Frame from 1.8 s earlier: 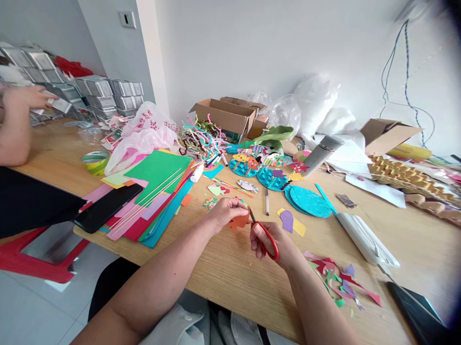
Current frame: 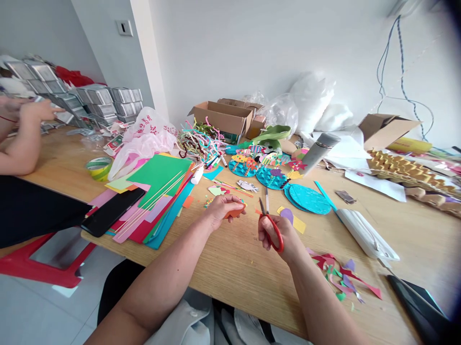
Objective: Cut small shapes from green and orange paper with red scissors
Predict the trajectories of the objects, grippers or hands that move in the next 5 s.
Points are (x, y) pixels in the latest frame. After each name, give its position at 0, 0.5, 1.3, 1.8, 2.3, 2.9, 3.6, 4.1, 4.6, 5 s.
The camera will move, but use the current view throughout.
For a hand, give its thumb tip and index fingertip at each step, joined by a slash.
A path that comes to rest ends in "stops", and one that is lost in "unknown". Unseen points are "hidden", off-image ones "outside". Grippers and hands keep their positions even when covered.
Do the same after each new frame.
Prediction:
red scissors: (269, 228) (275, 244) (270, 249) (236, 245) (235, 243) (235, 243) (235, 243) (235, 243) (234, 247) (243, 249)
orange paper shape: (236, 212) (227, 202) (217, 187) (216, 191) stops
left hand: (245, 206)/(243, 207) (232, 196)/(232, 194) (214, 188)/(213, 186) (218, 184)/(205, 165) (134, 255)/(140, 249) (120, 326)/(118, 302) (101, 272)/(101, 255) (191, 259)/(196, 232) (188, 258)/(194, 233) (190, 250)/(192, 226)
right hand: (256, 217)/(261, 234) (286, 250)/(263, 259) (270, 261)/(261, 262) (241, 247)/(236, 239) (240, 245)/(234, 243) (251, 259)/(246, 250) (261, 259)/(259, 254) (243, 256)/(238, 238) (253, 255)/(235, 243) (258, 262)/(241, 247)

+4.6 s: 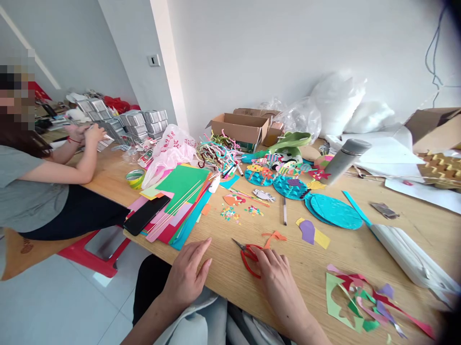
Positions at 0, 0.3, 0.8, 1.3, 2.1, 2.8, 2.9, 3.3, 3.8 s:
red scissors: (249, 256) (258, 259) (281, 267) (334, 236) (310, 221) (277, 228) (270, 229) (284, 226) (283, 231)
purple paper piece: (308, 231) (308, 231) (308, 231) (308, 231) (312, 236) (267, 231) (262, 231) (261, 219) (263, 221)
left hand: (206, 261)/(210, 239) (207, 254)/(209, 232) (231, 248)/(237, 227) (275, 242)/(284, 222) (268, 240)/(280, 226) (268, 224)/(272, 229) (265, 224)/(267, 227) (258, 219)/(257, 220) (264, 223)/(260, 219)
right hand: (268, 265)/(250, 252) (273, 273)/(256, 256) (286, 270)/(273, 252) (326, 231)/(327, 224) (310, 224)/(316, 216) (278, 228)/(275, 218) (270, 230)/(266, 221) (277, 223)/(283, 213) (273, 224)/(283, 217)

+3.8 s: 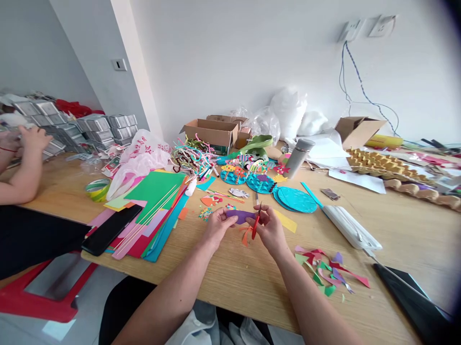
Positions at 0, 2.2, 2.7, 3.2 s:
red scissors: (256, 222) (269, 261) stops
purple paper piece: (239, 217) (240, 234) stops

